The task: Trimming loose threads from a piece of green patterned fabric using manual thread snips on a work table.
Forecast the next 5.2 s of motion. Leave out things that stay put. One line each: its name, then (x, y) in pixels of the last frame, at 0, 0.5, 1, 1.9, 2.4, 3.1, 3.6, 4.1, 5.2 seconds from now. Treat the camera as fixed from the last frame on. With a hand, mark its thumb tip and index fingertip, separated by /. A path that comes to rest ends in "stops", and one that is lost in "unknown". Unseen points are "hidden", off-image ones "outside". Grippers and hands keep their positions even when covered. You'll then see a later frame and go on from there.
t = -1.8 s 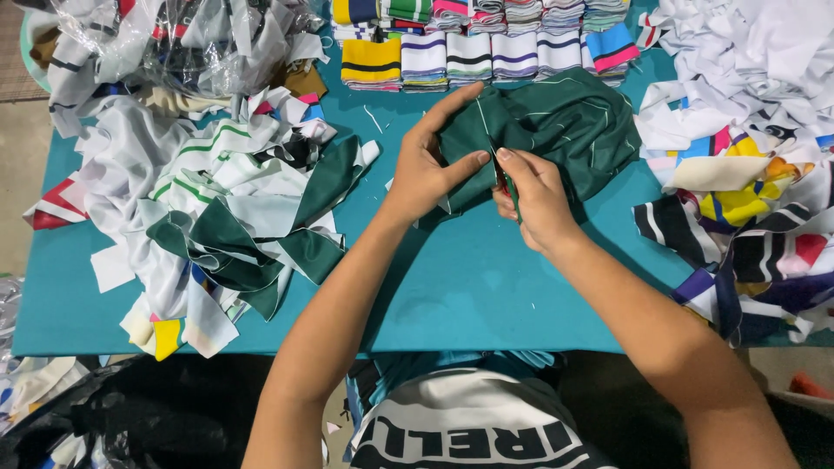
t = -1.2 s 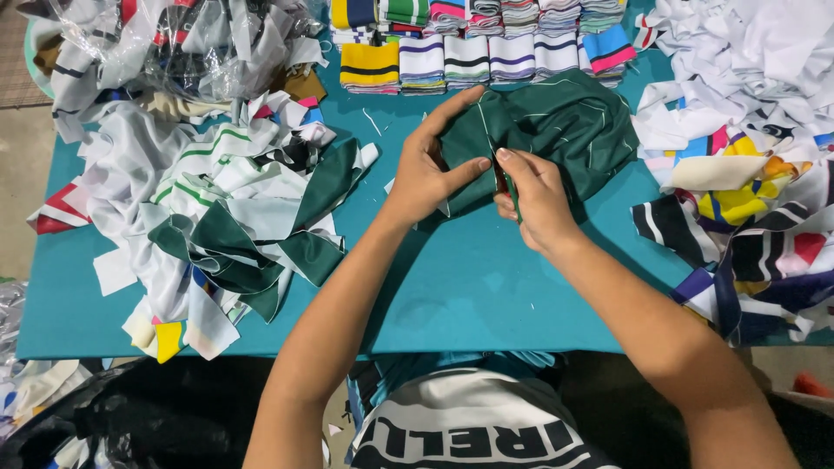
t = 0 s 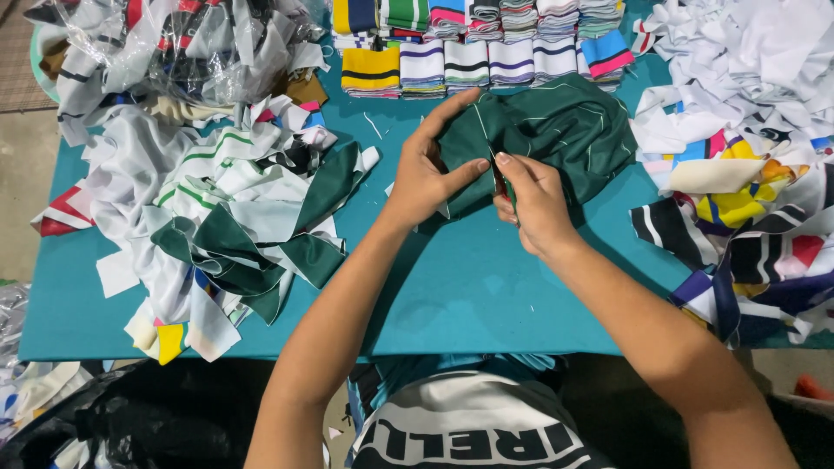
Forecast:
green pinstriped fabric: (545, 133) (547, 133) (548, 133) (547, 134) (547, 134) (547, 135) (519, 140) (514, 142) (545, 133)
thread snips: (500, 177) (502, 179) (503, 180) (508, 182) (508, 182) (511, 181) (561, 151) (560, 131) (505, 179)
left hand: (489, 159)/(468, 88) (491, 164)/(473, 89) (494, 166)/(477, 91) (498, 174)/(488, 95) (498, 176)/(486, 95) (503, 183)/(494, 100) (421, 119)/(419, 77) (434, 136)/(449, 110) (485, 163)/(479, 98)
right hand: (499, 156)/(491, 180) (501, 158)/(496, 181) (501, 155)/(498, 183) (507, 154)/(503, 179) (508, 154)/(504, 179) (511, 152)/(501, 175) (528, 164)/(556, 132) (536, 147)/(559, 116) (506, 147)/(495, 183)

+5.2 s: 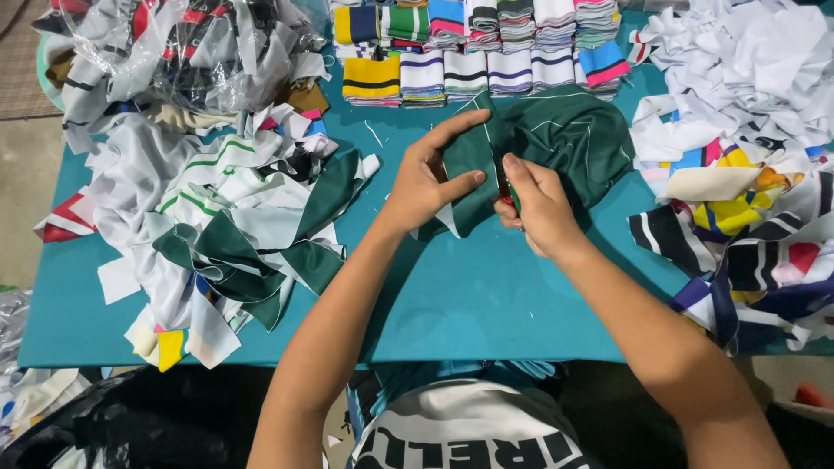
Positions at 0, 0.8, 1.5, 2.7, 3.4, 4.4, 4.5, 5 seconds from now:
left hand: (486, 170)/(480, 106) (484, 170)/(475, 102) (488, 173)/(479, 103) (492, 180)/(484, 107) (494, 185)/(488, 109) (497, 192)/(495, 114) stops
right hand: (506, 154)/(496, 189) (507, 156)/(498, 190) (506, 156)/(501, 190) (509, 155)/(504, 189) (511, 152)/(509, 189) stops

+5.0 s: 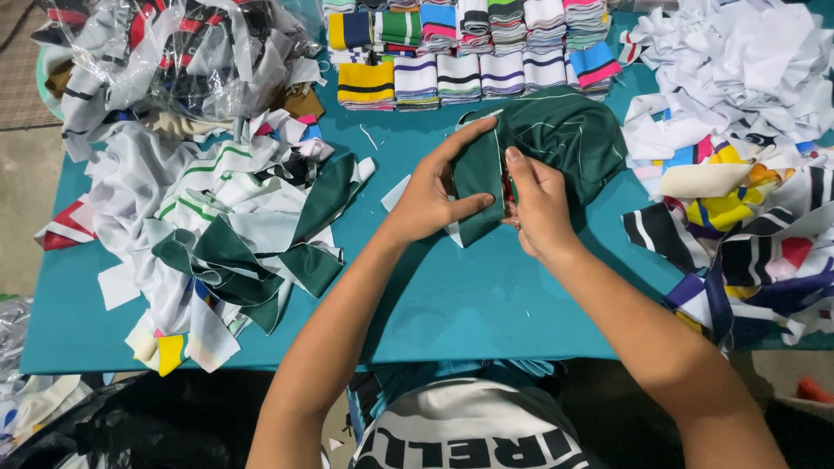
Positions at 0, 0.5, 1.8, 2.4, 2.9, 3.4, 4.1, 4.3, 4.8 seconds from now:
thread snips: (509, 184) (510, 184) (491, 175) stops
left hand: (494, 196)/(491, 116) (494, 195)/(490, 115) (475, 161)/(462, 108) (476, 159)/(472, 112) (480, 177)/(488, 159) (475, 179)/(471, 152) (474, 173)/(476, 157) (474, 177)/(474, 155) (476, 177)/(482, 155)
right hand: (508, 147)/(507, 187) (510, 149)/(507, 185) (497, 156)/(480, 188) (494, 157)/(489, 201) (490, 165)/(489, 204) (487, 163)/(497, 203) (494, 165)/(499, 205) stops

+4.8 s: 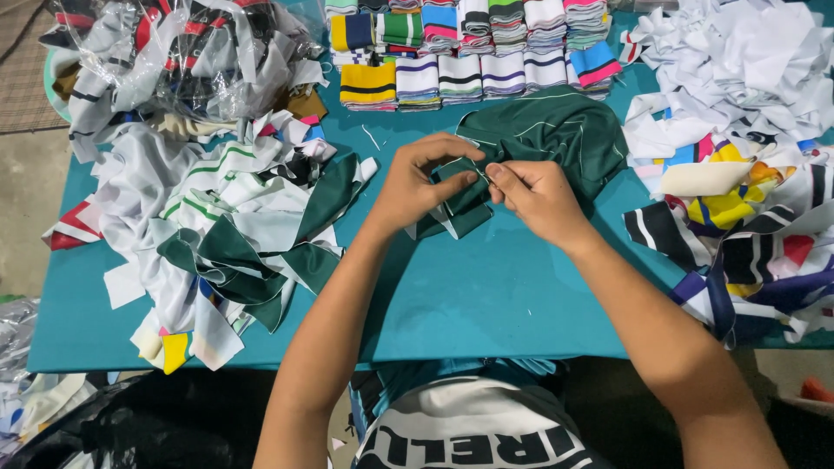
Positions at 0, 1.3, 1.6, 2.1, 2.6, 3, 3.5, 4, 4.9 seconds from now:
left hand: (478, 176)/(484, 154) (475, 180)/(482, 143) (476, 180)/(483, 142) (478, 185)/(484, 147) (478, 185)/(484, 146) (480, 187)/(486, 146) (483, 193)/(490, 153) (481, 199)/(488, 150) (477, 199)/(485, 144)
right hand: (495, 166)/(500, 206) (491, 161)/(495, 201) (491, 159)/(495, 201) (491, 159)/(496, 202) (489, 160)/(494, 203) (491, 159)/(495, 201) (488, 164)/(494, 203) (488, 164)/(493, 203) (503, 152)/(493, 187)

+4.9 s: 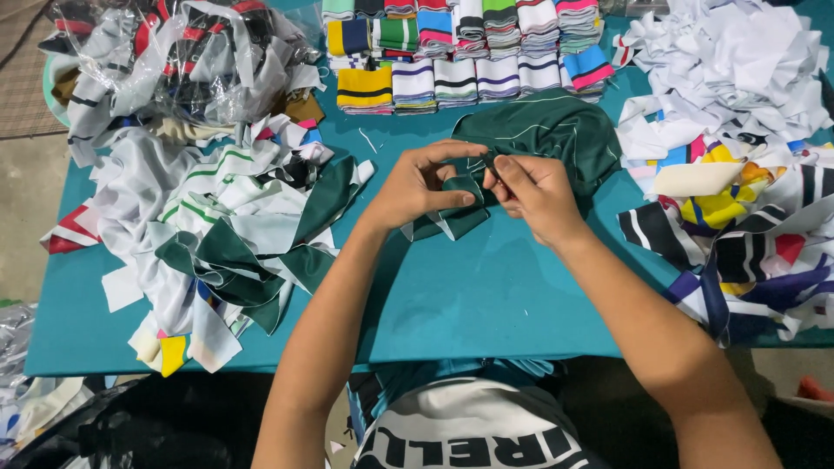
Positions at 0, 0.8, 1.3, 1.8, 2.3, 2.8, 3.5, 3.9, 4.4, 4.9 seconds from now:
green pinstriped fabric: (537, 137) (515, 144) (515, 147) (516, 143) (510, 155) (510, 148) (520, 152) (508, 161) (524, 165) (469, 160)
thread snips: (491, 168) (543, 141) (538, 151) (566, 134) (564, 129) (522, 153) (531, 163) (540, 156) (574, 123) (538, 167)
green fabric offcut with pale backing: hidden hidden (445, 189) (449, 195) (275, 141) (284, 188) stops
left hand: (475, 200)/(482, 145) (463, 175)/(463, 170) (430, 123)/(427, 158) (498, 202)/(506, 193) (251, 79)/(268, 111) (313, 149)/(279, 95) (461, 147)/(475, 156) (405, 123)/(424, 130) (510, 203)/(489, 199) (414, 130)/(419, 116)
right hand: (499, 153)/(490, 188) (531, 146)/(532, 117) (518, 156)/(520, 153) (516, 143)/(543, 148) (533, 121)/(537, 133) (493, 175)/(508, 142) (502, 164)/(513, 158) (510, 165)/(516, 140) (539, 117)/(539, 121) (517, 182)/(520, 163)

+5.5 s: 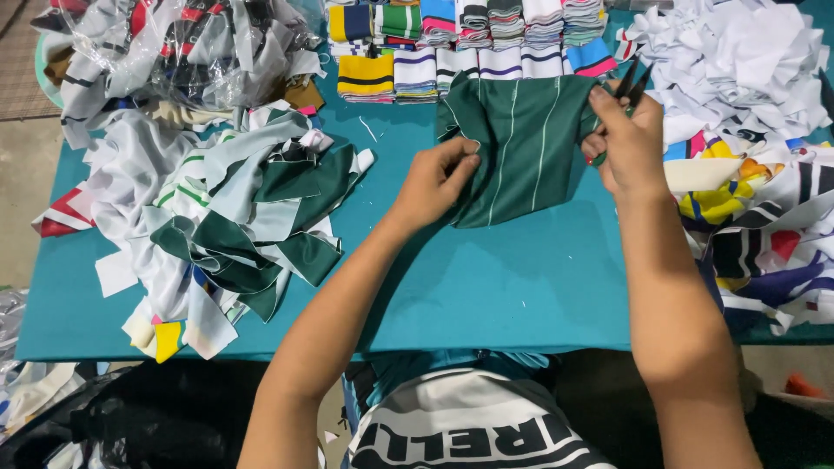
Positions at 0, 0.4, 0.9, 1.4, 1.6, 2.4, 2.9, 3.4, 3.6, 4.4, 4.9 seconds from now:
green pinstriped fabric: (515, 143) (501, 147) (510, 143) (503, 147) (502, 136) (509, 159) (510, 156) (505, 158) (514, 151) (526, 126) (512, 136)
thread snips: (625, 96) (597, 118) (623, 110) (563, 150) (617, 108) (566, 140) (635, 92) (595, 131) (622, 120) (673, 87) (664, 94)
left hand: (476, 158)/(477, 164) (459, 149)/(443, 122) (440, 130)/(430, 80) (436, 145)/(432, 103) (413, 115)/(421, 79) (458, 169)/(455, 165) (447, 138)/(441, 104) (453, 164)/(416, 170) (422, 125)/(408, 160) (425, 120)/(451, 134) (447, 139)/(456, 147)
right hand: (595, 89)/(610, 105) (557, 121)/(594, 103) (578, 131)/(598, 81) (541, 173)/(564, 168) (580, 124)/(597, 110) (553, 152)/(557, 147) (586, 110)/(608, 73) (570, 149)/(587, 119) (586, 141)/(607, 110) (619, 100)/(649, 77) (617, 100)/(644, 79)

